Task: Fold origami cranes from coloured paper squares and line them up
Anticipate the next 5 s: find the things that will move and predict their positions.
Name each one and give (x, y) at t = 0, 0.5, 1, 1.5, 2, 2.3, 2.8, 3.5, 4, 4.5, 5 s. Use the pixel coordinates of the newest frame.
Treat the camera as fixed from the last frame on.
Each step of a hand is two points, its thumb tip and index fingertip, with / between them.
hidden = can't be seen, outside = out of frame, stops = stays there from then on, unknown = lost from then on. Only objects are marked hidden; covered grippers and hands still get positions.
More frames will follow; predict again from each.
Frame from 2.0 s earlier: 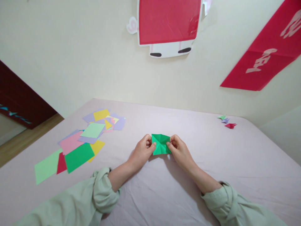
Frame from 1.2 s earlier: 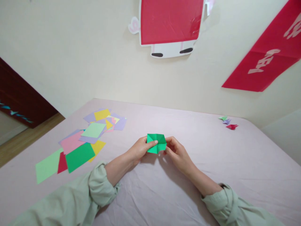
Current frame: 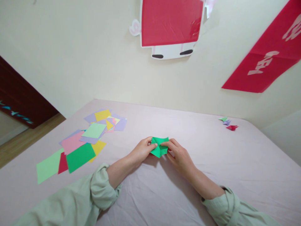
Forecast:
green origami paper: (159, 146) (164, 139) (163, 140) (163, 141) (162, 143) (163, 142) (161, 142) (161, 142) (161, 143) (162, 143) (161, 141)
left hand: (160, 145)/(159, 144) (156, 145)/(157, 138) (158, 145)/(159, 145) (158, 143)/(155, 142) (161, 148)/(160, 148) (162, 147)/(160, 146) (163, 148)/(161, 145) (164, 149)/(162, 147) (163, 148)/(159, 149) (163, 149)/(161, 148) (159, 147)/(158, 146)
right hand: (168, 152)/(160, 148) (169, 145)/(165, 146) (168, 146)/(164, 147) (166, 145)/(164, 148) (165, 148)/(163, 149) (164, 147)/(166, 148) (164, 147)/(165, 146) (164, 148)/(163, 141) (164, 148)/(164, 150) (164, 148)/(165, 151) (167, 148)/(163, 146)

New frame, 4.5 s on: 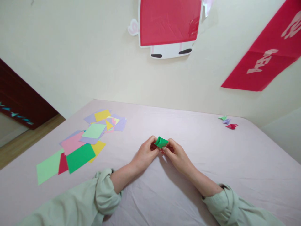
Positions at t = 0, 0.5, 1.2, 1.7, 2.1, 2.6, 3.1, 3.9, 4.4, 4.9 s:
left hand: (163, 148)/(161, 147) (159, 147)/(158, 146) (161, 146)/(159, 144) (161, 145)/(161, 144) (162, 145)/(160, 145) (159, 147)/(158, 135) (158, 148)/(161, 147) (160, 145)/(160, 144) (158, 147)/(162, 150) (159, 147)/(160, 139)
right hand: (164, 148)/(165, 150) (167, 148)/(163, 146) (167, 151)/(161, 150) (166, 150)/(159, 146) (165, 149)/(160, 147) (167, 150)/(163, 148) (167, 148)/(165, 149) (166, 145)/(165, 148) (168, 146)/(168, 133) (166, 147)/(165, 148)

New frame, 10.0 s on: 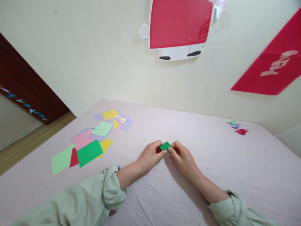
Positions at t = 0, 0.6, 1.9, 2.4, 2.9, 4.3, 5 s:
green origami paper: (166, 146) (166, 145) (170, 151) (167, 153) (164, 153) (167, 152) (167, 150)
right hand: (169, 148)/(171, 153) (169, 148)/(171, 153) (168, 148)/(170, 152) (169, 148)/(170, 153) (168, 149)/(169, 155) (173, 151)/(173, 153) (174, 153)/(170, 154)

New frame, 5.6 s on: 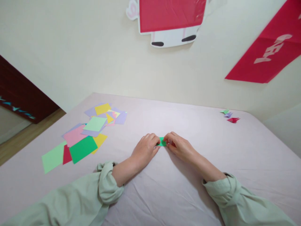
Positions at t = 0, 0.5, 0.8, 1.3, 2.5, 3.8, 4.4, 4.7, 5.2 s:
left hand: (159, 147)/(159, 146) (159, 147)/(159, 147) (158, 147)/(159, 148) (159, 154)/(162, 148) (158, 158)/(162, 148) (159, 159)/(162, 146) (157, 159)/(158, 149) (160, 158)/(162, 146) (156, 147)/(159, 144)
right hand: (171, 144)/(165, 143) (167, 142)/(165, 143) (166, 141)/(165, 142) (166, 141)/(165, 142) (166, 141)/(166, 142) (166, 140)/(166, 142) (167, 140)/(166, 141) (166, 140)/(166, 141) (168, 142)/(165, 142)

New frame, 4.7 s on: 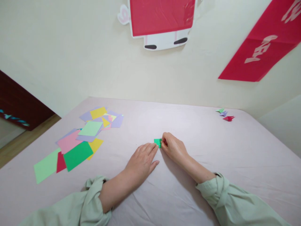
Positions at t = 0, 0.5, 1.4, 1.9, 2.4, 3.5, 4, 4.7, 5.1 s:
green origami paper: (158, 143) (158, 142) (158, 138) (160, 137) (159, 139) (158, 138) (162, 138) (164, 140) (164, 139)
left hand: (158, 161)/(159, 148) (153, 150)/(156, 147) (159, 140)/(157, 141) (161, 143)/(157, 146) (162, 143)/(159, 145) (161, 142)/(160, 145) (159, 142)/(159, 141) (157, 145)/(163, 142) (158, 145)/(163, 143)
right hand: (164, 142)/(163, 143) (165, 144)/(162, 144) (162, 140)/(161, 141) (163, 138)/(165, 139) (163, 138)/(165, 136) (160, 138)/(163, 142) (162, 138)/(165, 140) stops

